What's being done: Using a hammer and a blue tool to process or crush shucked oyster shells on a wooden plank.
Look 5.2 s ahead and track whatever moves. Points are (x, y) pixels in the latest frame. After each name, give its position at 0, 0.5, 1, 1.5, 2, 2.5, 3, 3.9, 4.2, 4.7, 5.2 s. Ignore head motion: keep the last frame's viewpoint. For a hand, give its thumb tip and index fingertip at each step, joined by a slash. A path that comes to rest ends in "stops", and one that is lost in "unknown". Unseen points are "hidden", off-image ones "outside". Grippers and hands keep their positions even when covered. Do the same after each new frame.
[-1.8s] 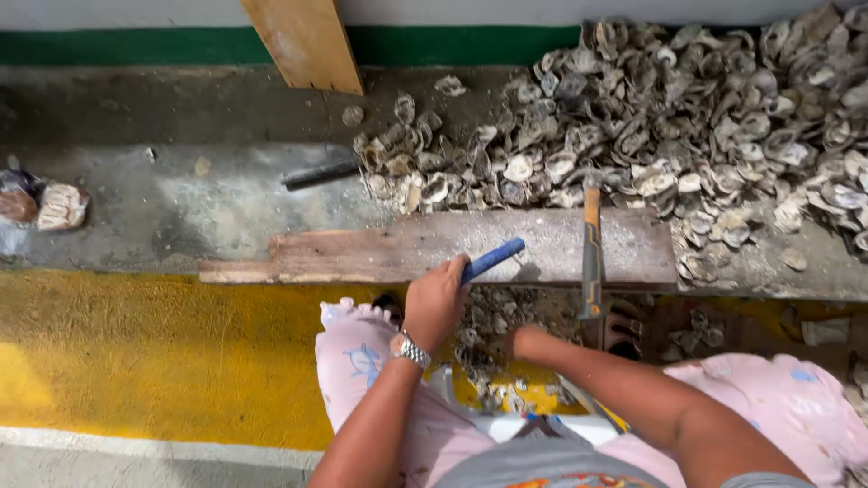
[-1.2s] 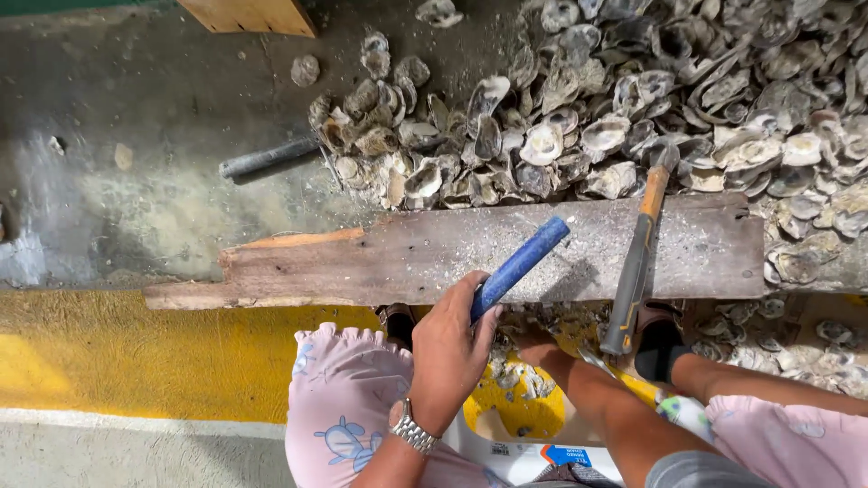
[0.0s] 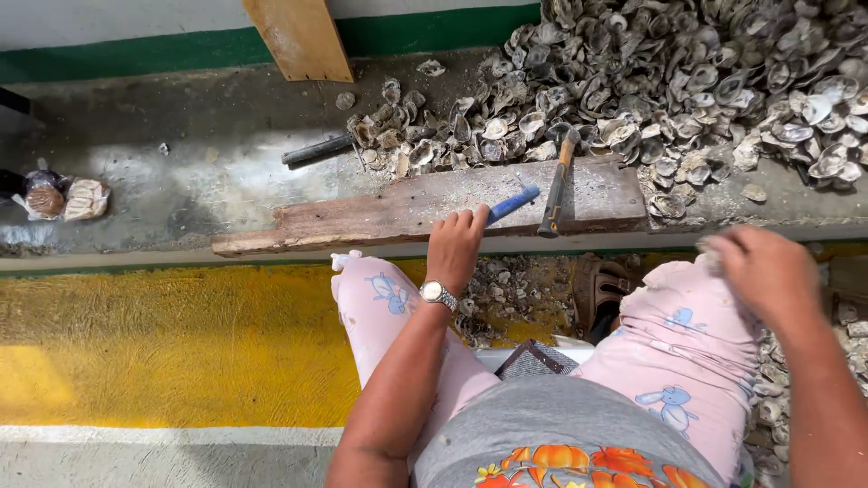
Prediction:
blue cylindrical tool: (509, 206) (525, 229) (479, 215) (405, 186) (402, 182) (460, 176) (469, 189) (468, 192) (477, 194) (496, 205) (464, 176)
claw hammer with orange and gray handle: (557, 183) (557, 183) (557, 183) (557, 183) (557, 183) (557, 183) (573, 139) (526, 208) (564, 152) (571, 173) (571, 173)
oyster shell: hidden hidden hidden hidden (460, 93) (486, 173) (486, 173) (486, 173) (493, 166) (536, 177) (630, 169)
left hand: (474, 224)/(480, 204) (483, 251)/(497, 226) (473, 251)/(466, 232) (423, 200)/(420, 205) (418, 201)/(415, 202) (459, 200)/(450, 200) (465, 212)/(454, 210) (463, 218)/(450, 213) (468, 216)/(457, 212) (484, 227)/(474, 212) (466, 201)/(458, 194)
right hand: (708, 243)/(718, 245) (709, 230)/(712, 227) (563, 255)/(563, 243) (501, 165)/(498, 166) (465, 118)/(459, 118) (507, 178)/(516, 163) (560, 170)/(568, 173) (522, 232)/(524, 240) (567, 184)/(575, 184) (533, 177)/(536, 169) (646, 171)/(645, 161)

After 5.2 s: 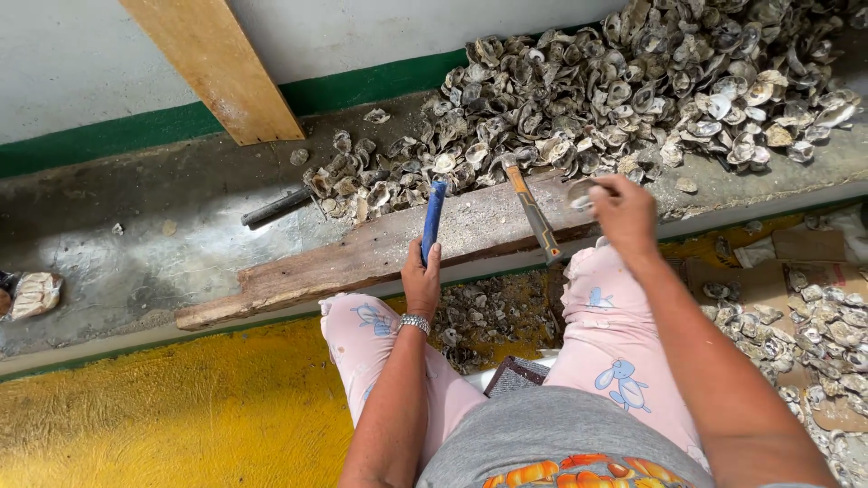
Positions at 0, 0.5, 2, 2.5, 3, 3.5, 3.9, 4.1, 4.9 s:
blue cylindrical tool: (433, 221) (397, 222) (449, 225) (464, 224) (453, 221) (448, 232) (445, 235) (446, 235) (450, 240)
claw hammer with orange and gray handle: (532, 209) (532, 209) (515, 202) (533, 201) (535, 245) (515, 241) (503, 239) (494, 241) (482, 250)
left hand: (437, 244)/(430, 239) (410, 240)/(418, 246) (448, 244)/(440, 240) (460, 246)/(451, 238) (453, 246)/(443, 240) (446, 252)/(439, 250) (445, 255)/(440, 256) (445, 256)/(442, 257) (453, 260)/(444, 260)
right hand: (594, 194)/(592, 185) (706, 273)/(713, 267) (513, 219)/(508, 199) (527, 213)/(535, 219) (532, 257)/(534, 263) (515, 260)/(519, 266) (510, 257)/(518, 257) (505, 258)/(513, 255) (499, 261)/(509, 252)

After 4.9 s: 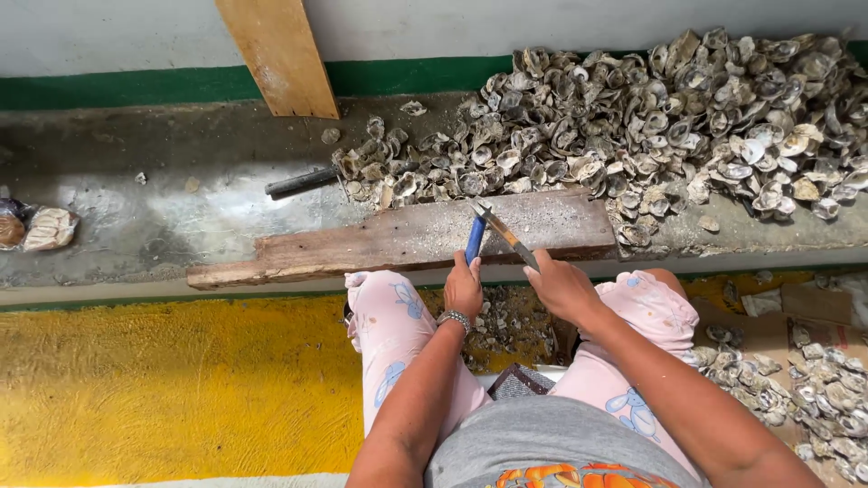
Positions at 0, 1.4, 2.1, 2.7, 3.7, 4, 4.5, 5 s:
blue cylindrical tool: (475, 239) (497, 236) (496, 233) (487, 227) (417, 223) stops
claw hammer with orange and gray handle: (522, 251) (541, 210) stops
oyster shell: hidden (526, 211) (526, 207) (526, 206) (699, 320) hidden hidden hidden
left hand: (476, 258)/(465, 257) (485, 258)/(474, 249) (486, 256)/(475, 245) (479, 251)/(473, 239) (425, 240)/(431, 247) stops
right hand: (526, 266)/(536, 259) (523, 219)/(525, 231) (528, 211)/(528, 222) (532, 210)/(534, 219) (702, 303)/(698, 304) (580, 172)/(578, 169) (439, 154)/(434, 145) (438, 147)/(435, 142)

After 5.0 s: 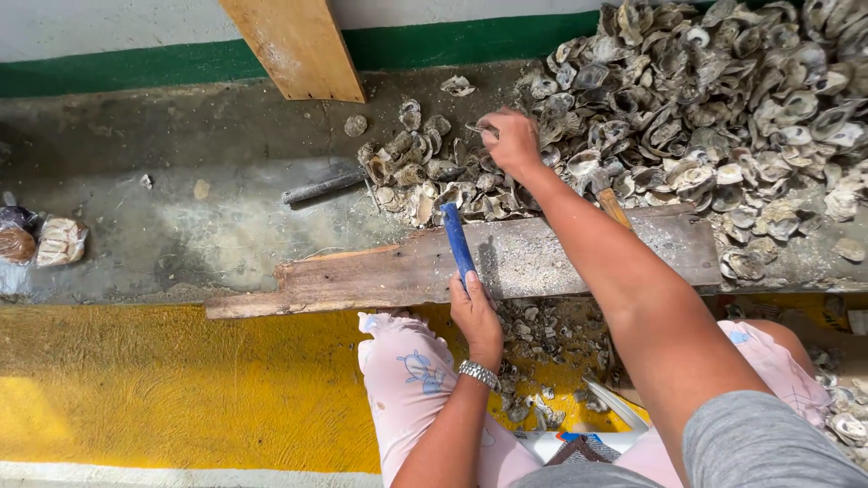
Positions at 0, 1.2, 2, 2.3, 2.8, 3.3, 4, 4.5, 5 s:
blue cylindrical tool: (458, 244) (527, 274) (528, 275) (535, 279) (554, 287) (520, 267) (503, 254) (479, 252) (449, 254)
claw hammer with orange and gray handle: (620, 220) (643, 246) (631, 340) (669, 267) (665, 279) stops
oyster shell: (483, 130) (559, 258) (559, 258) (574, 253) (593, 246) (592, 242) (589, 241) (848, 293) hidden
left hand: (470, 272)/(478, 275) (520, 302)/(507, 294) (520, 303)/(506, 294) (523, 303)/(509, 295) (540, 316)/(525, 301) (511, 299)/(504, 287) (503, 294)/(499, 279) (495, 279)/(485, 278) (472, 274)/(467, 277)
right hand: (486, 135)/(482, 128) (623, 271)/(641, 252) (616, 331)/(629, 321) (654, 267)/(671, 252) (608, 252)/(613, 237) (610, 256)/(615, 249) (612, 253)/(613, 244) outside (845, 313)/(840, 306)

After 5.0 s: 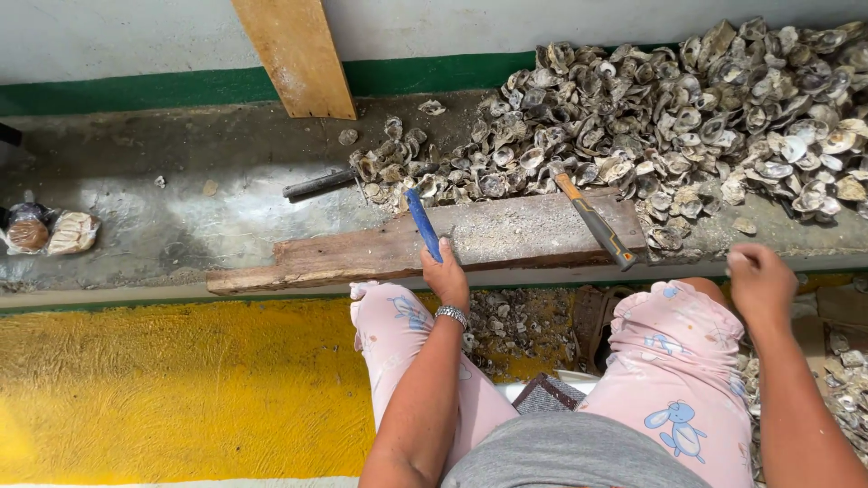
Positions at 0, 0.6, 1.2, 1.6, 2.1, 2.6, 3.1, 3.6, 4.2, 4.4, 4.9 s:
blue cylindrical tool: (425, 225) (415, 227) (423, 223) (418, 227) (426, 225) (426, 226) (429, 229) (430, 229) (433, 228) (432, 227) (448, 225)
oyster shell: hidden hidden (467, 197) (545, 178) hidden hidden hidden hidden hidden hidden hidden
oyster shell: hidden hidden hidden hidden hidden hidden (504, 150) (512, 155) (516, 167) (513, 168) (509, 230)
right hand: (735, 258)/(733, 255) (489, 193)/(507, 167) (463, 191)/(473, 179) (559, 176)/(548, 171) (814, 377)/(809, 364) (572, 181)/(569, 180) (502, 149)/(507, 158) (507, 154)/(508, 146) (518, 174)/(509, 164) (516, 177)/(509, 168) (529, 231)/(514, 223)

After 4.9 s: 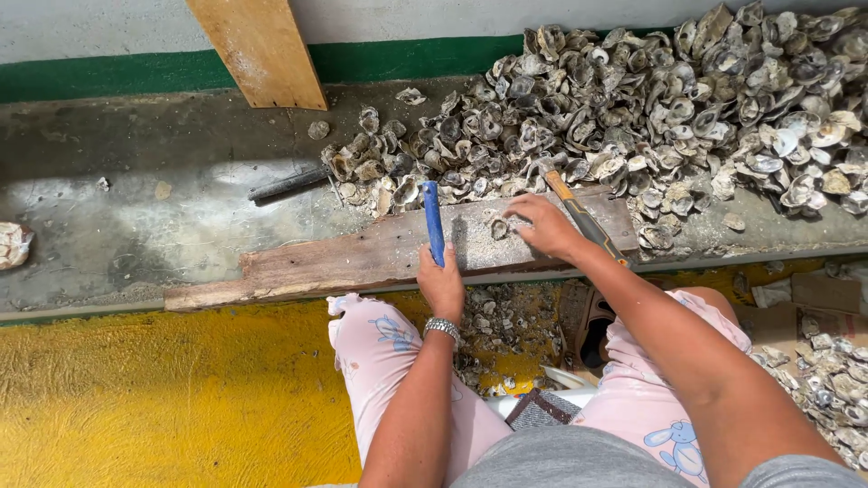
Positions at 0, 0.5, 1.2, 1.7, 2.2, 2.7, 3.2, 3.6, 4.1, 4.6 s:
blue cylindrical tool: (434, 224) (434, 232) (435, 232) (435, 232) (435, 232) (435, 232) (440, 214) (432, 218) (458, 235) (465, 238)
claw hammer with orange and gray handle: (582, 217) (573, 218) (562, 246) (539, 257) (534, 255) (541, 243) (594, 222) (612, 279) (589, 312) (577, 315)
left hand: (447, 244)/(441, 253) (442, 254)/(419, 245) (487, 233)/(487, 221) (484, 235)/(478, 223) (486, 233)/(481, 221) (487, 227)/(481, 215) (471, 225)/(456, 213) (436, 240)/(419, 237) (455, 260)/(440, 249) (461, 262)/(446, 247)
right hand: (521, 229)/(505, 220) (570, 232)/(576, 229) (544, 228)/(549, 221) (521, 242)/(528, 248) (516, 242)/(519, 247) (522, 236)/(530, 247) (569, 206)/(581, 194) (584, 240)/(580, 231) (566, 272)/(567, 268) (549, 281)/(554, 265)

